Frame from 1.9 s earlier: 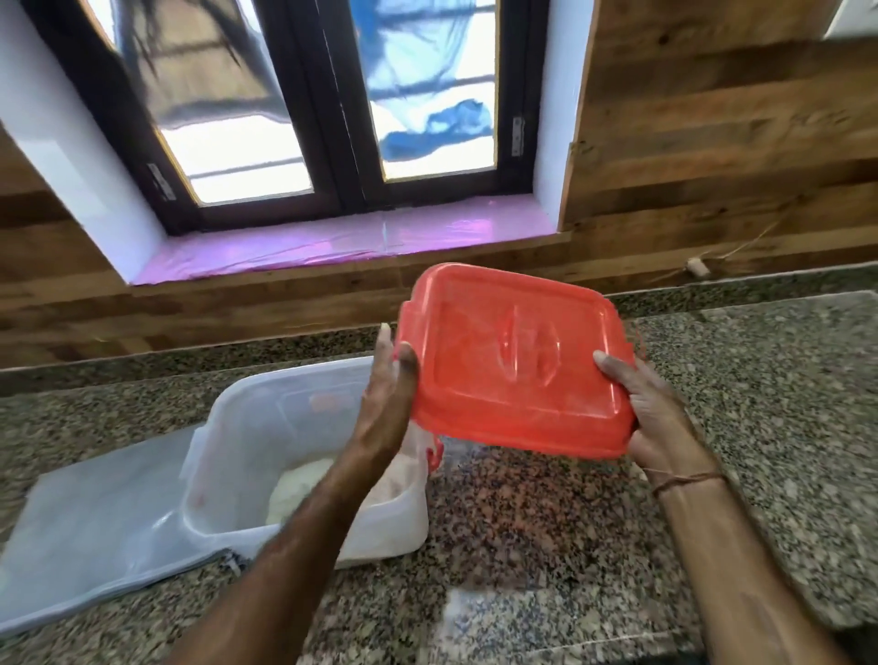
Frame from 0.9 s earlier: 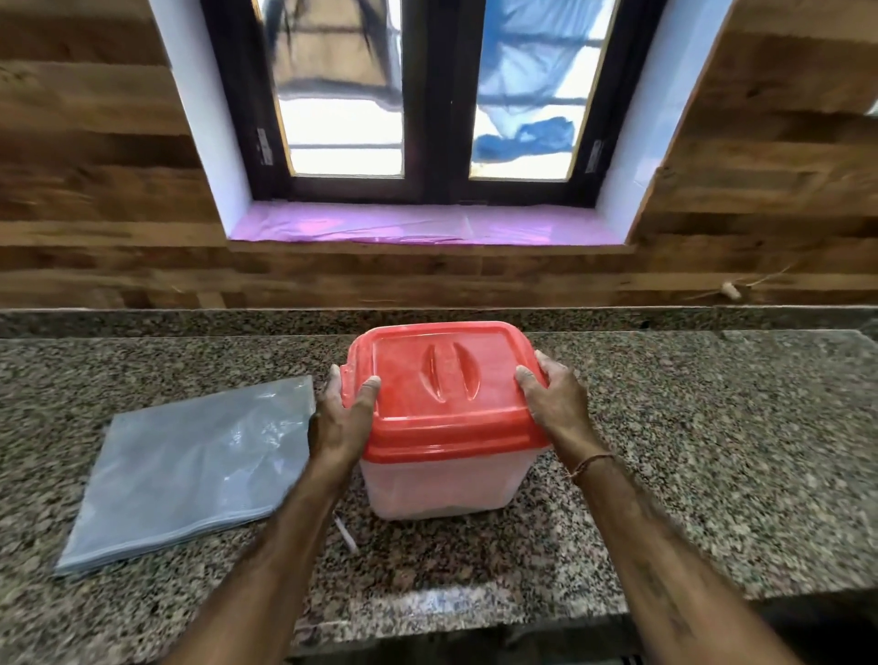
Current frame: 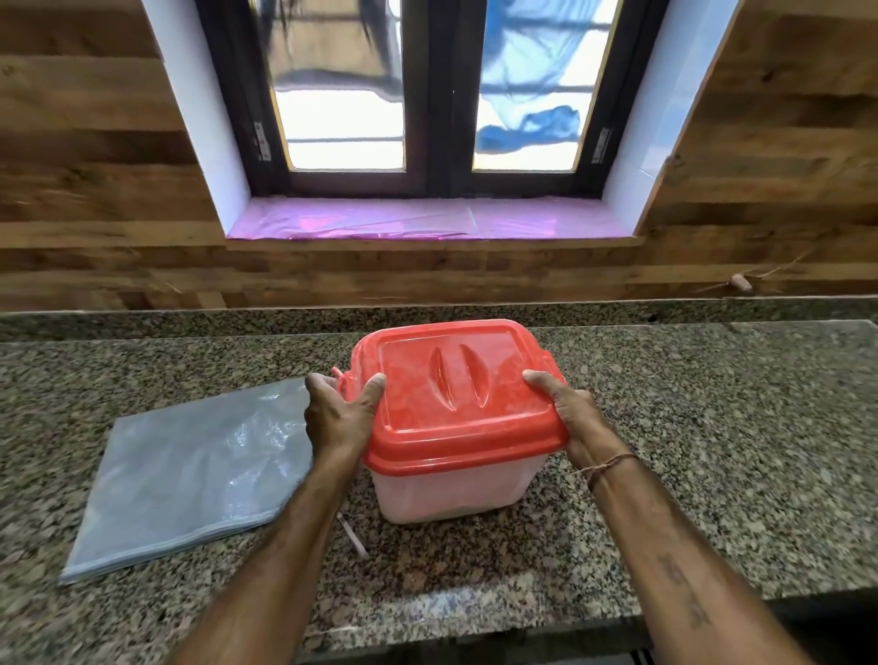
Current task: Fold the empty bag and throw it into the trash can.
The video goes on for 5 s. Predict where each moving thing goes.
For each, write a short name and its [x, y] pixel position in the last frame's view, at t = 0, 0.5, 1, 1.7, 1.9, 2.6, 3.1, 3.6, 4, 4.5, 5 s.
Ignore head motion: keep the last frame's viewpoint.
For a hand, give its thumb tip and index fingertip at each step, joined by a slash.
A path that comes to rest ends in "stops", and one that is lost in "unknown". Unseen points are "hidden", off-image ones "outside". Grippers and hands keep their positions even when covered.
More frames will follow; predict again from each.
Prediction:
red plastic lid: [458, 388] [458, 388] [458, 374] [450, 279] [450, 280] [443, 275] stops
translucent plastic container: [454, 480] [454, 480] [457, 467] [446, 355] [447, 358] [452, 345] stops
empty gray plastic bag: [196, 473] [196, 473] [196, 473] [196, 473] [196, 473] [228, 472] [288, 500] [283, 508] [263, 510] [250, 388] [279, 521]
left hand: [384, 372]/[340, 384] [390, 376]/[355, 380] [403, 357]/[348, 356] [406, 259]/[373, 261] [404, 259]/[372, 261] [170, 490]/[101, 483] [192, 476]/[165, 442] [203, 434]/[193, 453] [171, 452]/[162, 465] [122, 407]/[122, 431] [206, 552]/[164, 504]
right hand: [522, 381]/[525, 393] [541, 362]/[550, 358] [521, 350]/[532, 366] [499, 260]/[502, 286] [499, 258]/[506, 281] [287, 469]/[321, 449] [351, 471]/[351, 465] [326, 456]/[337, 447] [314, 477]/[314, 489] [293, 366]/[292, 386] [345, 500]/[363, 499]

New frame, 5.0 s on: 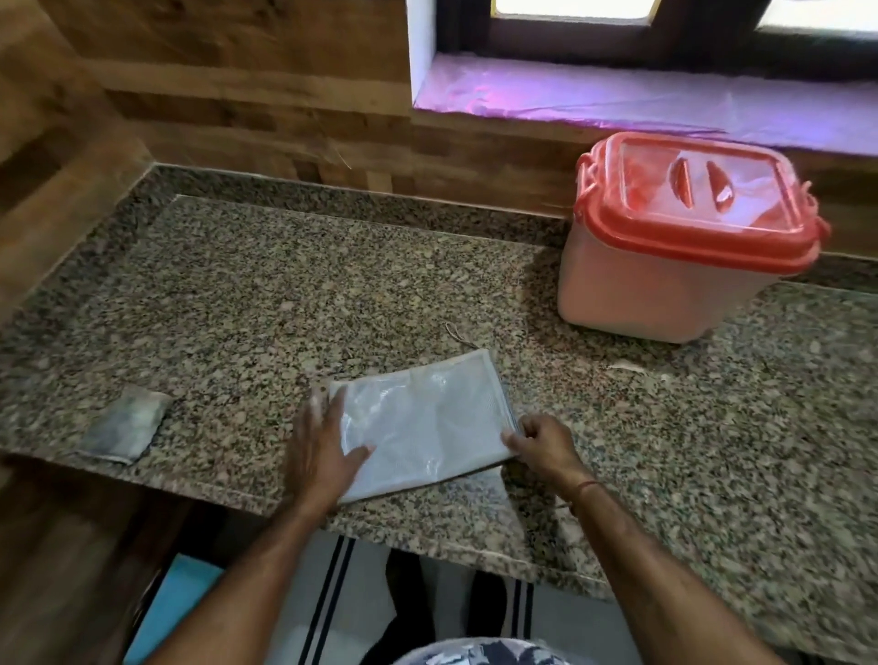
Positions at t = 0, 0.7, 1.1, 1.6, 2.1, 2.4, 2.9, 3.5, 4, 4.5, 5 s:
empty gray plastic bag: [423, 424] [445, 424] [444, 410] [458, 452] [432, 335] [428, 429] [332, 440] outside outside [193, 646] [213, 601]
blue dustpan: [171, 603] [171, 603] [171, 603] [171, 603] [171, 603] [171, 603] [171, 603] [171, 603] [171, 603] [211, 573] [233, 578]
left hand: [372, 444]/[338, 391] [424, 405]/[395, 412] [415, 397]/[409, 401] [430, 433]/[420, 452] [403, 352]/[401, 357] [409, 452]/[399, 463] [261, 493]/[265, 487] outside outside outside [163, 652]/[159, 660]
right hand: [505, 434]/[531, 442] [496, 429]/[484, 428] [509, 405]/[501, 411] [515, 430]/[508, 429] [506, 337]/[498, 359] [484, 439]/[502, 430] [353, 441]/[349, 455] outside [204, 647]/[224, 617] [242, 609]/[252, 598] [271, 611]/[284, 605]

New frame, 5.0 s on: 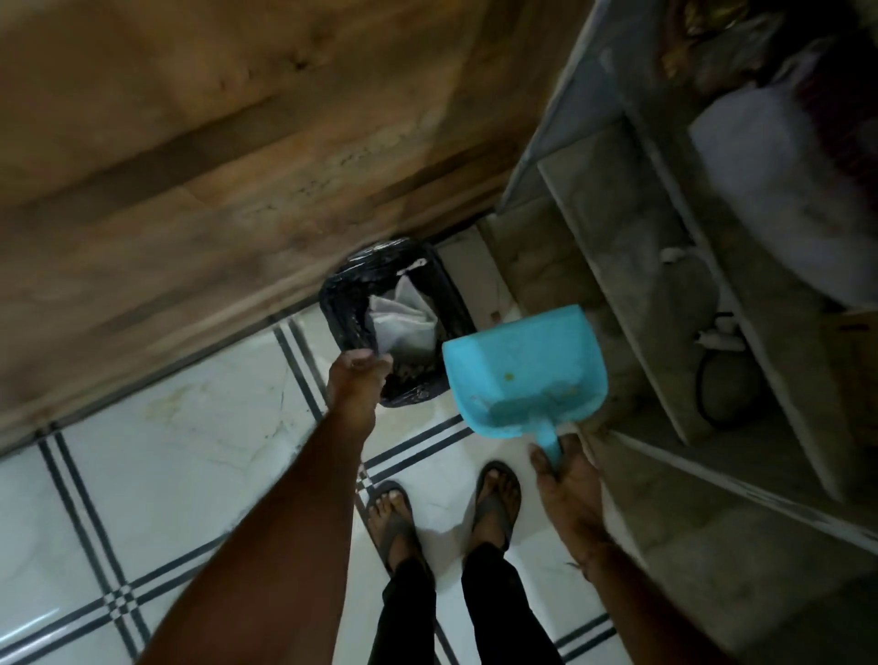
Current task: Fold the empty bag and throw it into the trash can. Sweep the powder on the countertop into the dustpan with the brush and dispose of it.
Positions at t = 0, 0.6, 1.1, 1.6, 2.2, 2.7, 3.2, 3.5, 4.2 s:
blue dustpan: [525, 373] [862, 638] outside outside outside outside outside outside outside
left hand: [391, 360]/[375, 357] outside/[709, 444] unknown
right hand: [530, 449]/[546, 458] outside outside outside outside outside outside outside outside

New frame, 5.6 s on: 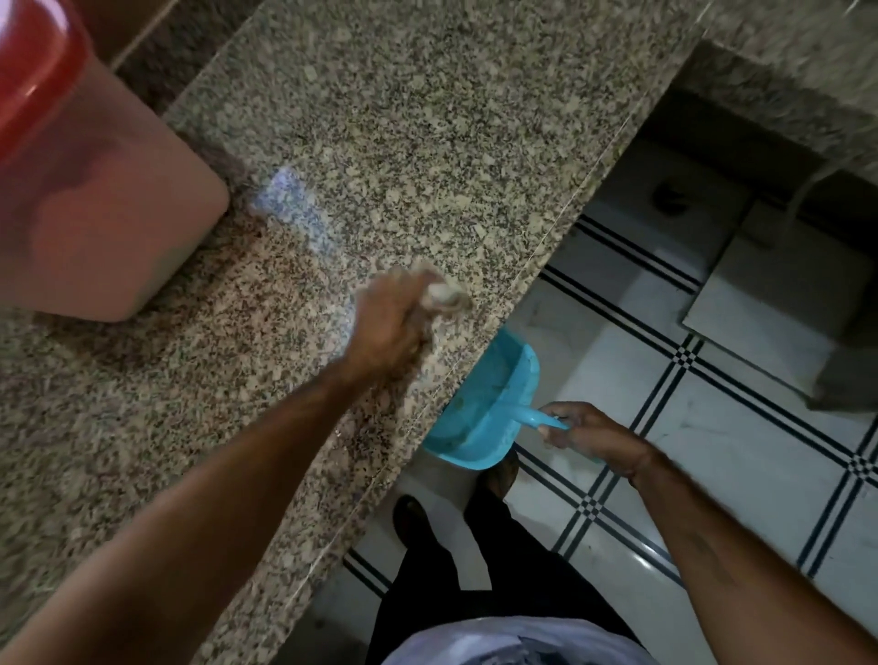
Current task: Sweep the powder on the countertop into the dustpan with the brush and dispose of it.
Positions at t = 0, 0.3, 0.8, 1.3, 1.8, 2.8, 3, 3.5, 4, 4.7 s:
blue dustpan: [487, 404] [492, 405] [461, 463] [457, 471] [441, 482] [415, 512] [419, 517] [423, 524] [437, 519] [436, 532]
small grayish cloth: [442, 295] [420, 260] [387, 270] [392, 307] [403, 405] [235, 465] [306, 441] [285, 518] [375, 456] [390, 480]
left hand: [433, 284]/[434, 280] [419, 263]/[412, 249] [373, 273]/[374, 259] [385, 301]/[390, 293] [390, 417]/[410, 394] [218, 468]/[222, 456] [296, 453]/[297, 436] [284, 536]/[270, 536] [365, 469]/[360, 440] [378, 493]/[386, 487]
right hand: [539, 431]/[532, 426] [548, 446]/[544, 443] [510, 525]/[509, 520] [503, 544]/[501, 535] [484, 546]/[480, 544] [474, 542]/[475, 545] [490, 532]/[491, 538] [499, 524]/[499, 527] [505, 522]/[507, 528] [494, 538]/[494, 541]

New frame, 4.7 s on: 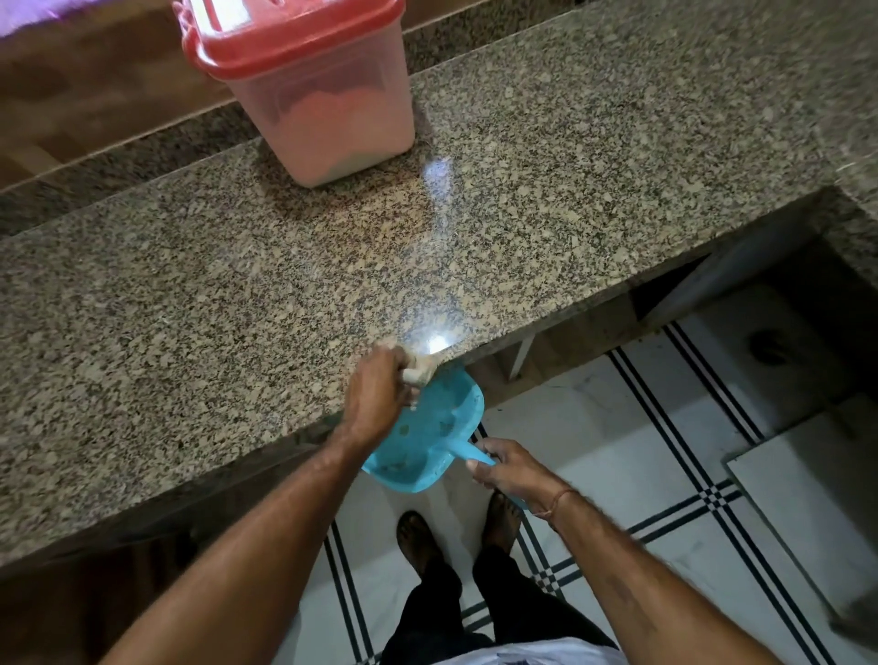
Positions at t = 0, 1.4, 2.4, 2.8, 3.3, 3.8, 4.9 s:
blue dustpan: [427, 431] [422, 429] [411, 435] [424, 449] [298, 538] [258, 597] [250, 604]
small grayish cloth: [417, 370] [387, 388] [349, 375] [372, 426] [164, 652] outside outside
left hand: [404, 374]/[412, 372] [389, 393]/[385, 387] [356, 382]/[347, 379] [376, 436]/[369, 433] [153, 643]/[167, 646] outside outside
right hand: [466, 462]/[466, 462] [460, 461]/[458, 459] [455, 469]/[453, 466] [442, 493]/[444, 495] [270, 624]/[276, 619] outside [220, 655]/[227, 642]

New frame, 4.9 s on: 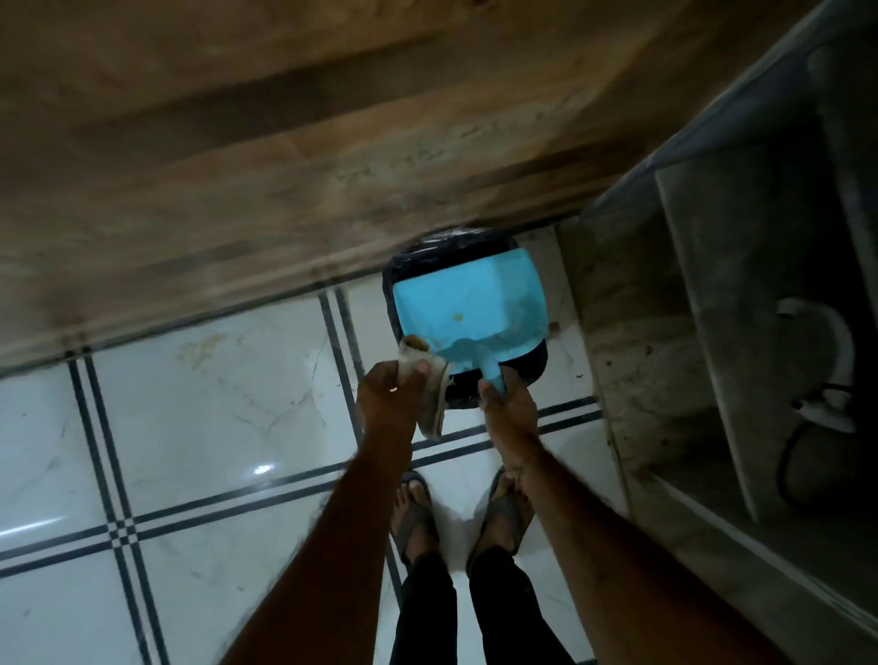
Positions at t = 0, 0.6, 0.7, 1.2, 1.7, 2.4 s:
small grayish cloth: [425, 383] [430, 369] [434, 376] [662, 605] hidden hidden
left hand: [424, 361]/[422, 371] [430, 352]/[422, 359] [432, 356]/[423, 363] outside/[593, 510] unknown
right hand: [477, 381]/[483, 374] [478, 393]/[492, 371] [479, 385]/[496, 368] [691, 553]/[611, 473] unknown

